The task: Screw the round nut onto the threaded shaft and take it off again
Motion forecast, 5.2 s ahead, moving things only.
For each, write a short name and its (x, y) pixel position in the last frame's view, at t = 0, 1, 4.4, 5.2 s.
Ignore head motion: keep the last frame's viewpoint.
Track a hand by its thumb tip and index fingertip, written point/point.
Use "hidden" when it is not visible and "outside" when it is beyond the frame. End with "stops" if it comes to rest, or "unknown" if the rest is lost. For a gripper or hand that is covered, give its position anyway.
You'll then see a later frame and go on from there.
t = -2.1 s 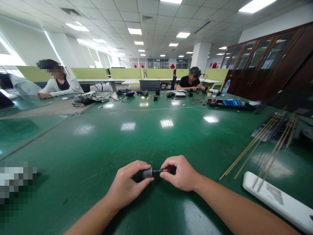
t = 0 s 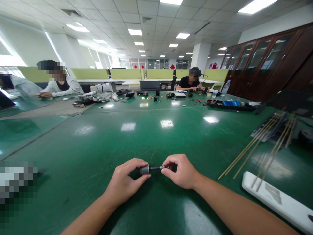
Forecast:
threaded shaft with grey cylindrical body: (148, 170) (147, 168) (118, 179) (153, 169)
left hand: (148, 175)/(148, 166) (146, 173)/(145, 164) (134, 181)/(131, 166) (154, 173)/(154, 166)

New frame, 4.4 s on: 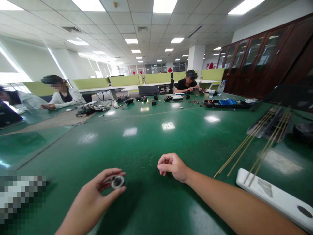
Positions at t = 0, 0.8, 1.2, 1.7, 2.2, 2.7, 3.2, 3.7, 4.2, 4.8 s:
threaded shaft with grey cylindrical body: (117, 181) (150, 170) (151, 175) (151, 175) (152, 175) (151, 174) (150, 173) (149, 171) stops
left hand: (131, 183)/(129, 169) (151, 174)/(151, 168) (151, 178)/(152, 171) (152, 179)/(153, 172) (151, 179)/(152, 172) (151, 178)/(151, 171) (150, 177)/(151, 170) (148, 175)/(149, 168) (147, 174)/(148, 166) (146, 173)/(147, 165)
right hand: (158, 169)/(159, 167) (157, 174)/(155, 169) (156, 178)/(156, 174) (157, 179)/(157, 175) (157, 178)/(157, 175) (157, 178)/(158, 175) (156, 177)/(159, 174) (157, 175)/(159, 172) stops

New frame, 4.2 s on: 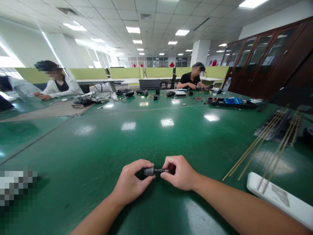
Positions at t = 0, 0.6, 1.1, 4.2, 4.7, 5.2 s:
right hand: (163, 175)/(165, 173) (163, 174)/(166, 172) (165, 173)/(168, 170) (174, 207)/(159, 188) (175, 210)/(159, 188) (169, 184)/(162, 172)

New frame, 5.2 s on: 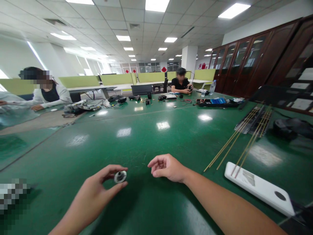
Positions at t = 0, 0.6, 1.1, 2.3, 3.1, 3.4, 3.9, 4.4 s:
right hand: (154, 177)/(149, 168) (154, 175)/(151, 166) (151, 178)/(151, 173) (153, 176)/(153, 174) stops

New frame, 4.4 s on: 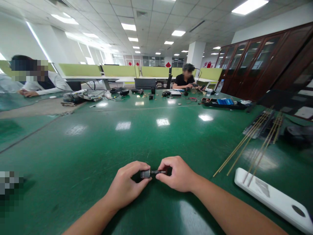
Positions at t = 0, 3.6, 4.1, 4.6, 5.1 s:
threaded shaft with grey cylindrical body: (149, 174) hidden hidden (120, 179) (150, 176)
right hand: (159, 176)/(161, 174) (170, 206)/(154, 189) (170, 208)/(154, 190) (164, 190)/(157, 175) (160, 184)/(157, 169)

